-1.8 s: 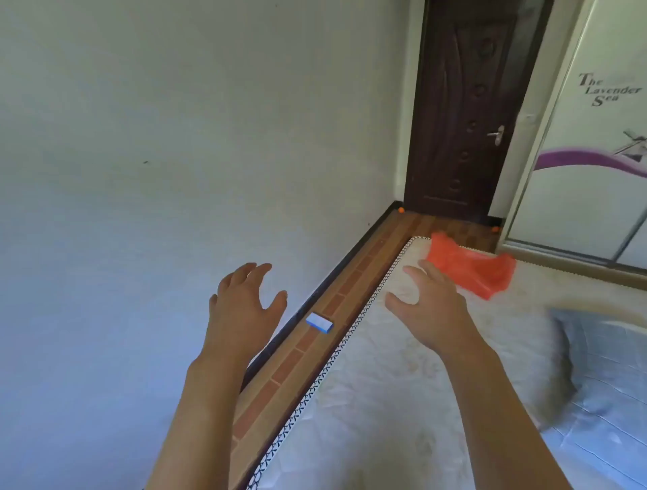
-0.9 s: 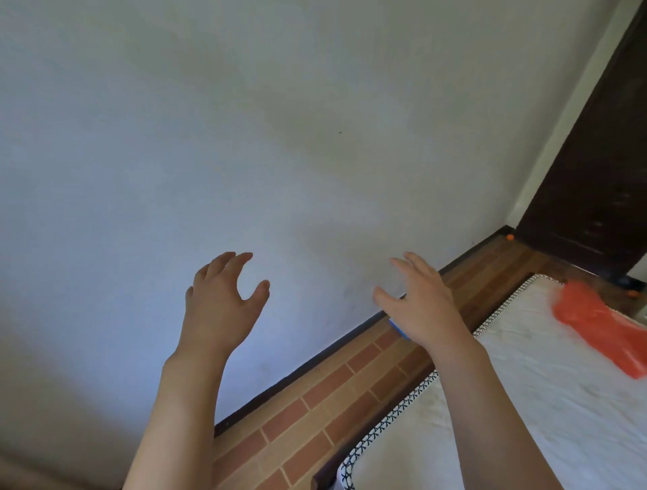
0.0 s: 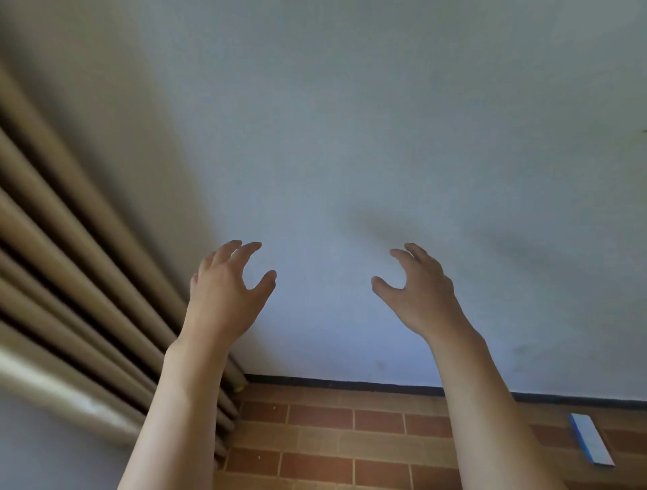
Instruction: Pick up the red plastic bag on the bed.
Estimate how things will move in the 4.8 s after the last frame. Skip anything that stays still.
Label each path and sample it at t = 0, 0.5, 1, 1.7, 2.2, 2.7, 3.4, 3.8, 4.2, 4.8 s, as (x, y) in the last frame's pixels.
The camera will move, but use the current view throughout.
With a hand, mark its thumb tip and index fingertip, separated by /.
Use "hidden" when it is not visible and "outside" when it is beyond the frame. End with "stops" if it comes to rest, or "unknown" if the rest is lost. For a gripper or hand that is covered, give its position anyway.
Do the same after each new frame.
left hand: (271, 272)/(258, 242) (345, 230)/(337, 202) (436, 198)/(448, 182) (528, 217)/(545, 205) outside outside outside outside outside outside
right hand: (376, 276)/(393, 250) (436, 250)/(456, 229) (483, 221)/(517, 213) (584, 254)/(630, 259) outside outside outside outside outside outside

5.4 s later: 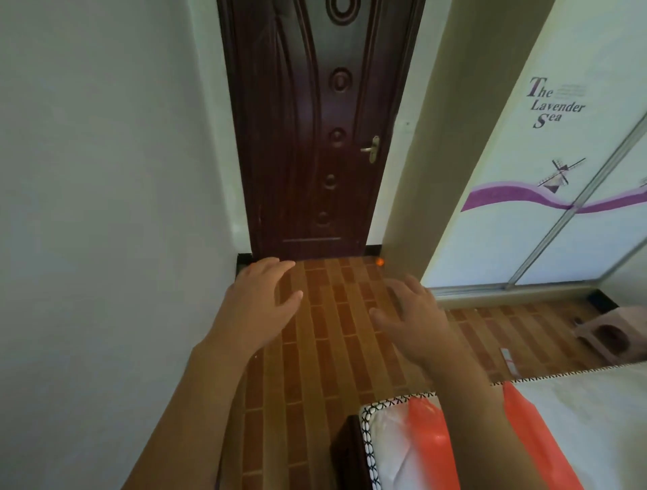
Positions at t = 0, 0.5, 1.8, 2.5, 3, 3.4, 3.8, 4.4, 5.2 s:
red plastic bag: (516, 439) (516, 439) (516, 439) (516, 439) (516, 439) (516, 439) (516, 439) (516, 439) (503, 470)
left hand: (301, 287)/(293, 257) (322, 209)/(316, 189) (384, 143)/(390, 134) (482, 164)/(496, 155) (562, 235)/(584, 233) (589, 296)/(612, 309) (578, 328)/(597, 345) (512, 377)/(530, 388) (503, 382)/(507, 383)
right hand: (370, 304)/(380, 275) (369, 210)/(374, 209) (414, 161)/(433, 158) (504, 191)/(531, 194) (571, 272)/(601, 288) (574, 323)/(589, 357) (541, 347)/(546, 380) (466, 393)/(462, 420) (424, 413)/(419, 445)

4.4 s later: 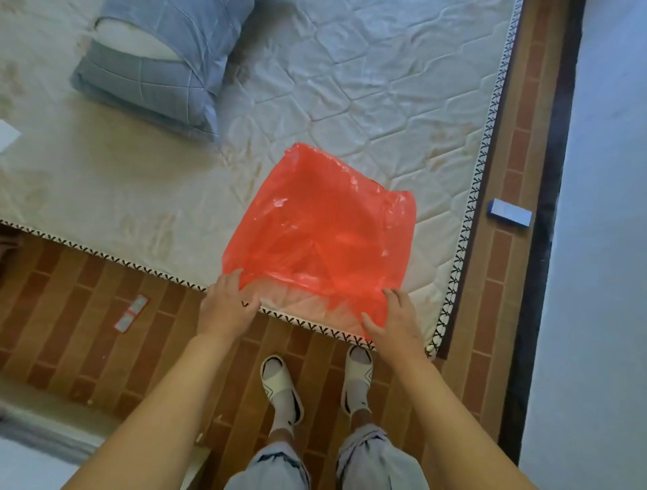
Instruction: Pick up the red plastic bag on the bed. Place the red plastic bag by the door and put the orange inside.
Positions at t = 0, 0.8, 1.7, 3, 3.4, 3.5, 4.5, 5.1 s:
red plastic bag: (323, 234) (324, 235) (340, 266) (164, 438) outside outside outside hidden
left hand: (258, 295)/(241, 272) (236, 298)/(228, 295) (256, 269)/(254, 266) outside unknown
right hand: (363, 313)/(383, 290) (382, 319)/(418, 295) (417, 283)/(429, 244) (286, 303)/(280, 298) outside outside outside outside

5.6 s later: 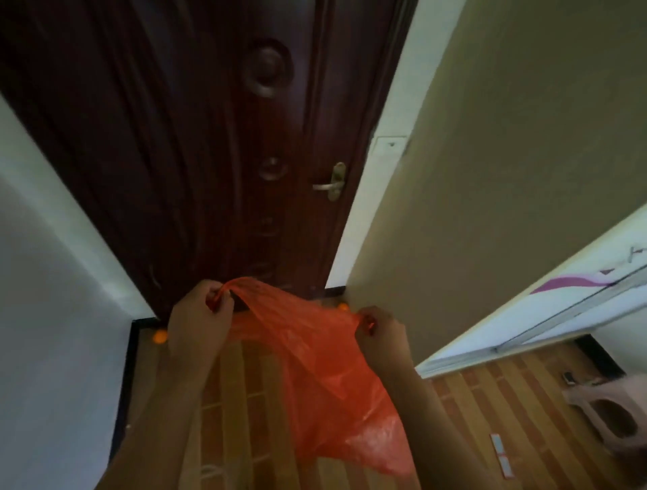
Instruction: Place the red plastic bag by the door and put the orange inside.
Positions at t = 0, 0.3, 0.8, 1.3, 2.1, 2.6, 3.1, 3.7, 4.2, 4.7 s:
red plastic bag: (329, 376) (238, 343) (200, 288) (184, 298) (155, 335) (177, 332) (184, 331) (189, 331) (188, 339) (185, 343)
left hand: (228, 292)/(226, 290) (121, 305)/(122, 306) (118, 291)/(121, 293) (90, 314)/(94, 314) (87, 337)/(88, 333) (134, 334)/(135, 331) (152, 332)/(151, 331) (175, 338)/(168, 330) unknown
right hand: (364, 331)/(356, 321) (286, 298)/(277, 287) (259, 269)/(252, 260) (239, 271)/(230, 261) (191, 301)/(186, 297) (200, 309)/(195, 304) (201, 313)/(192, 305) (197, 326)/(190, 310) (200, 335)/(194, 317) (187, 333)/(183, 315)

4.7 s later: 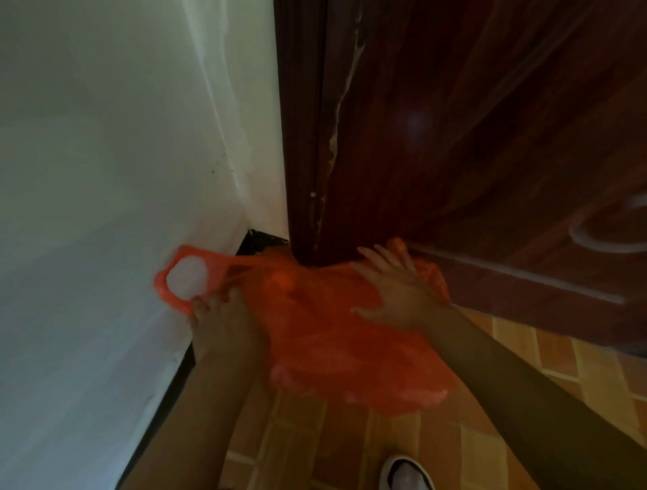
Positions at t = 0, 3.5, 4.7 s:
red plastic bag: (339, 331) (309, 336) (316, 393)
left hand: (254, 329)/(232, 292) (305, 327)/(305, 314) (294, 387)/(293, 344)
right hand: (352, 309)/(351, 260) (317, 351)/(314, 281) (353, 383)/(351, 327)

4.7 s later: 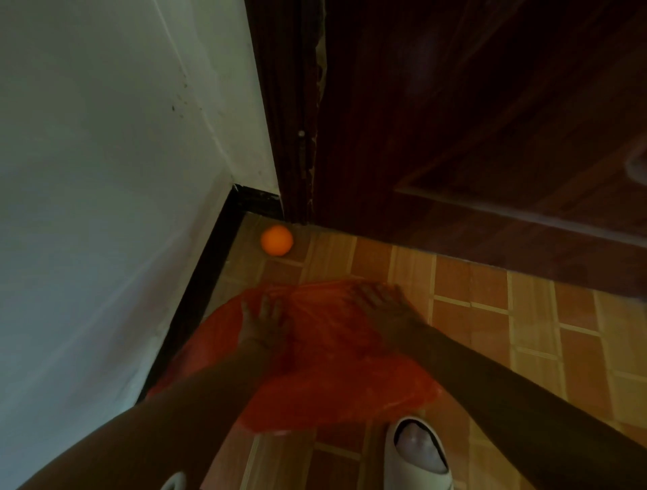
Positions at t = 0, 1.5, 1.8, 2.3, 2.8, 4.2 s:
red plastic bag: (318, 359) (314, 367) (308, 365) (304, 369) (302, 370) (310, 366)
small orange: (276, 240) (276, 240) (276, 240) (276, 240) (279, 261) (293, 348)
left hand: (295, 354)/(291, 309) (268, 375)/(275, 301) (273, 367)/(277, 297) (256, 336)/(246, 286) (244, 334)/(235, 286) (249, 339)/(238, 292)
right hand: (358, 347)/(354, 289) (339, 405)/(324, 333) (322, 393)/(294, 329) (287, 277)/(282, 238) (274, 271)/(265, 242) (356, 356)/(340, 323)

